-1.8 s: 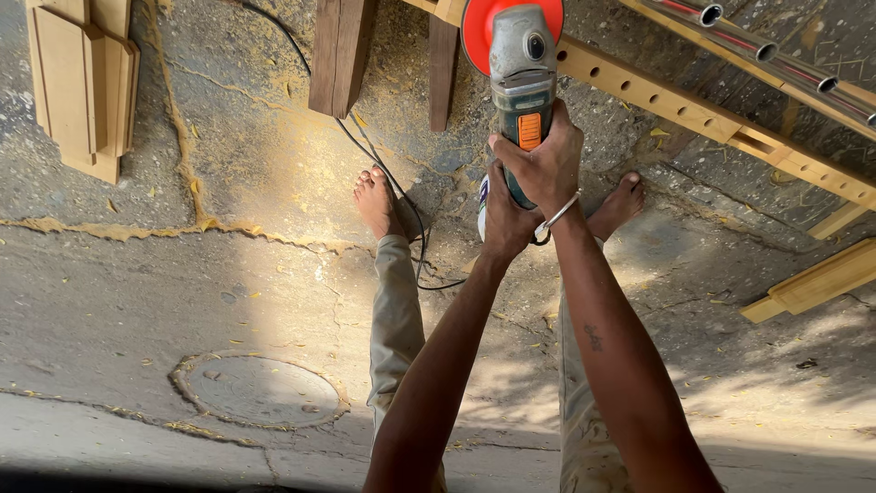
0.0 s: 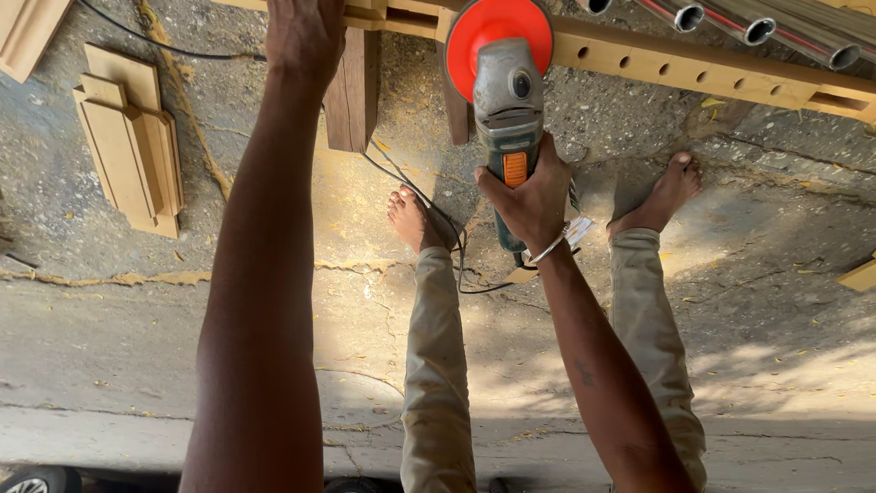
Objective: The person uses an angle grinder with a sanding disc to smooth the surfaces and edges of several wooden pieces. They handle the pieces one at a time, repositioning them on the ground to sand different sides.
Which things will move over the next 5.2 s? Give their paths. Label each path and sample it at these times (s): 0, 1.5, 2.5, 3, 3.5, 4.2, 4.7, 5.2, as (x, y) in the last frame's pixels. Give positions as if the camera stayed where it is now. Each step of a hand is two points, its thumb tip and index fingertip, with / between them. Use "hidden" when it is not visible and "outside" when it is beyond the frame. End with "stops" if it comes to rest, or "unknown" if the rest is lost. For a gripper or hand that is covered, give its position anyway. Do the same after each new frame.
angle grinder with red sanding disc: (509, 126) (490, 103) (737, 167) (531, 109) (619, 151) (749, 183) (626, 147) (758, 173)
left hand: outside (320, 4)/outside (314, 7)/outside outside outside (447, 64)/outside (462, 43)/outside (452, 35)/outside
right hand: (482, 169)/(513, 137) (474, 149)/(503, 116) (686, 185)/(710, 170) (517, 159)/(548, 129) (595, 183)/(623, 158) (704, 205)/(727, 190) (611, 188)/(638, 164) (722, 192)/(739, 176)

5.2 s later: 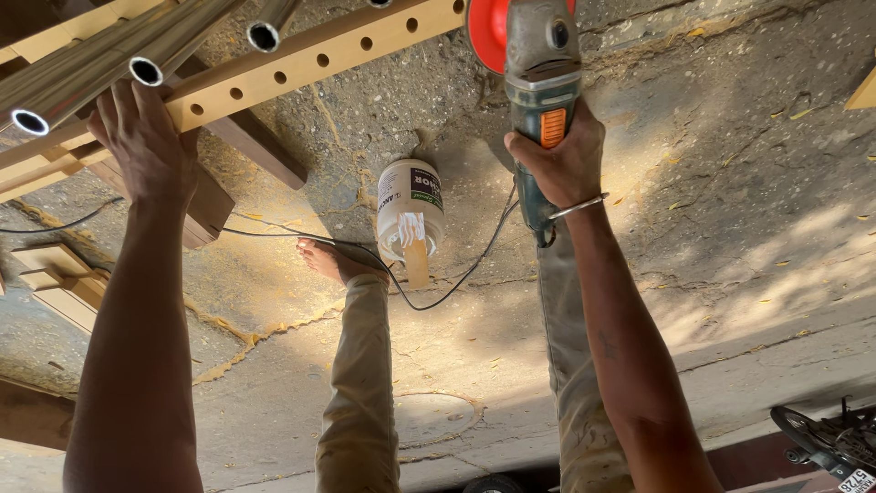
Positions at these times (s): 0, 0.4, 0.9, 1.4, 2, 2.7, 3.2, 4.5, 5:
angle grinder with red sanding disc: (543, 89) (366, 124) (532, 84) (574, 88) (408, 109) (534, 201) (858, 174) (636, 83) (570, 40)
left hand: (193, 128)/(153, 96) (192, 120)/(153, 100) (184, 123)/(146, 98) (180, 134)/(142, 104) (170, 123)/(140, 105) (268, 254)/(227, 225) (534, 290)/(514, 264) (453, 117)/(418, 77) (366, 33)/(369, 10)
right hand: (508, 133)/(531, 101) (379, 172)/(398, 129) (504, 128)/(529, 95) (536, 131)/(561, 95) (393, 155)/(414, 122) (511, 248)/(532, 220) (794, 243)/(824, 205) (624, 143)/(646, 93) (555, 95)/(581, 50)

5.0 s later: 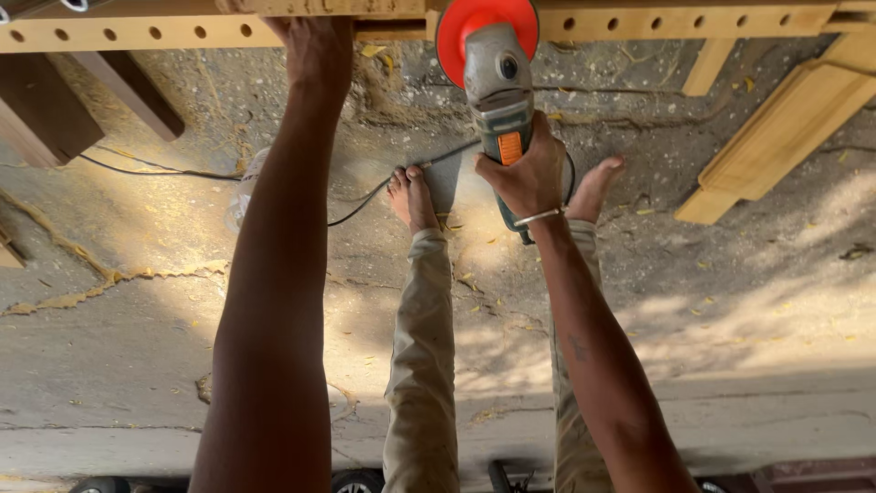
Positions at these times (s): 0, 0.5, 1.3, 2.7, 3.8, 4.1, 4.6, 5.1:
angle grinder with red sanding disc: (502, 110) (496, 104) (520, 102) (533, 106) (507, 93) (625, 105) (779, 116) (609, 85)
left hand: (327, 25)/(336, 3) (334, 33)/(332, 20) (334, 23)/(329, 16) (313, 0)/outside (313, 0)/outside (306, 3)/outside (294, 7)/outside (292, 5)/outside
right hand: (481, 152)/(510, 121) (478, 151)/(505, 122) (495, 145)/(523, 117) (511, 144)/(538, 119) (501, 139)/(532, 110) (594, 141)/(627, 120) (727, 137)/(754, 123) (597, 129)/(627, 99)

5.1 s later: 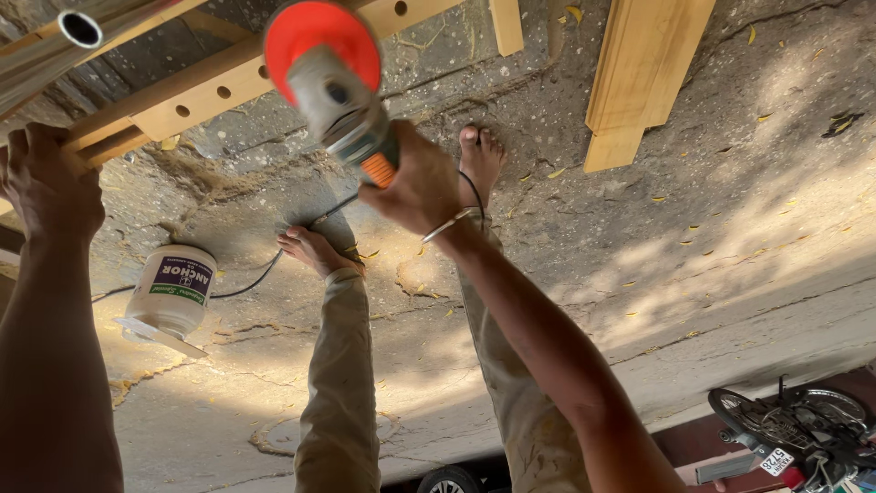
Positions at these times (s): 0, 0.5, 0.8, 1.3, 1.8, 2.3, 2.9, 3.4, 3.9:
angle grinder with red sanding disc: (356, 133) (488, 77) (611, 38) (505, 61) (531, 56) (350, 148) (363, 210) (662, 91) (612, 38)
left hand: (90, 174)/(64, 156) (74, 163)/(38, 136) (80, 159)/(40, 133) (71, 174)/(39, 153) (85, 182)/(55, 157) (86, 177)/(62, 148) (86, 176)/(55, 140) (398, 63)/(374, 6) (432, 24)/outside
right hand: (371, 178)/(386, 135) (465, 124)/(488, 83) (562, 82)/(587, 54) (476, 108)/(500, 64) (493, 104)/(513, 69) (350, 193)/(366, 154) (358, 260)/(378, 217) (608, 134)/(630, 112) (588, 87)/(618, 50)

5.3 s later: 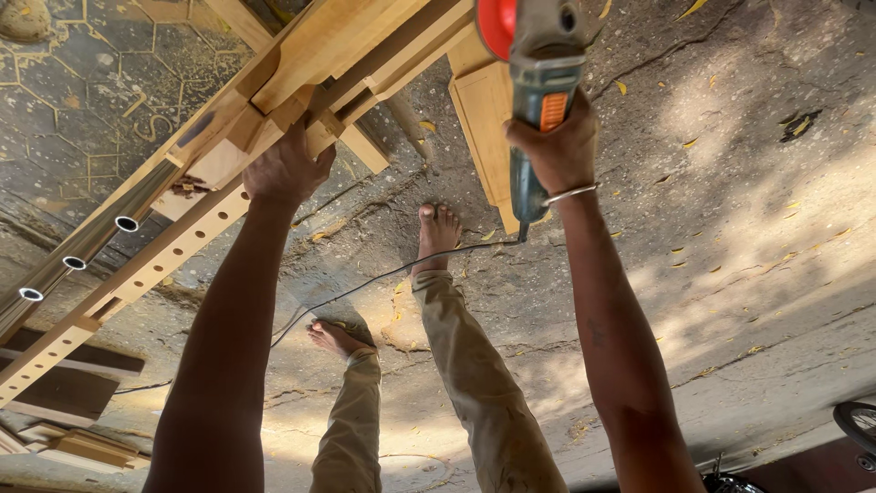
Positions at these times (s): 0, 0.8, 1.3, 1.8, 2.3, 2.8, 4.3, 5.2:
angle grinder with red sanding disc: (546, 75) (424, 142) (569, 111) (618, 252) (613, 276) (636, 316) (338, 369) (358, 322)
light wooden panel with tenon ends: (486, 123) (486, 123) (486, 123) (486, 123) (526, 106) (519, 204) (240, 317) (240, 308)
left hand: (331, 148)/(302, 108) (326, 142)/(297, 105) (325, 142)/(295, 120) (490, 154)/(449, 128) (499, 128)/(468, 129) (505, 216)/(485, 188) (237, 312)/(242, 294) (233, 300)/(245, 281)
right hand: (514, 123)/(532, 95) (427, 181)/(446, 150) (523, 151)/(544, 133) (585, 272)/(591, 252) (582, 295)/(582, 274) (592, 343)/(594, 302) (329, 401)/(337, 374) (350, 352)/(353, 332)

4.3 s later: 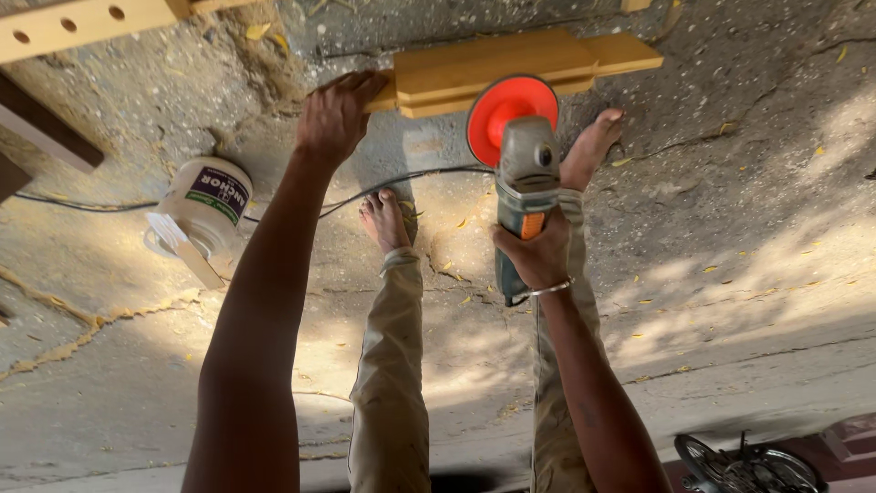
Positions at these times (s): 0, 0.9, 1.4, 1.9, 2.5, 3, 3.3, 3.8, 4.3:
angle grinder with red sanding disc: (528, 194) (568, 151) (464, 162) (610, 142) (469, 147) (641, 133) (581, 123) (448, 153) (663, 258)
light wooden panel with tenon ends: (493, 68) (482, 63) (497, 55) (489, 52) (507, 40) (486, 43) (482, 39) (497, 37) (600, 33)
left hand: (360, 101)/(382, 80) (356, 85)/(383, 68) (355, 78)/(380, 60) (357, 70)/(376, 47) (343, 71)/(369, 49) (341, 66)/(367, 48) (340, 68)/(366, 48) (348, 64)/(366, 50) (468, 122)/(463, 108)
right hand: (496, 229)/(518, 201) (529, 186)/(547, 164) (452, 194)/(473, 165) (564, 173)/(585, 150) (460, 183)/(482, 151) (594, 161)/(617, 142) (542, 158)/(566, 132) (437, 194)/(462, 158) (624, 274)/(625, 252)

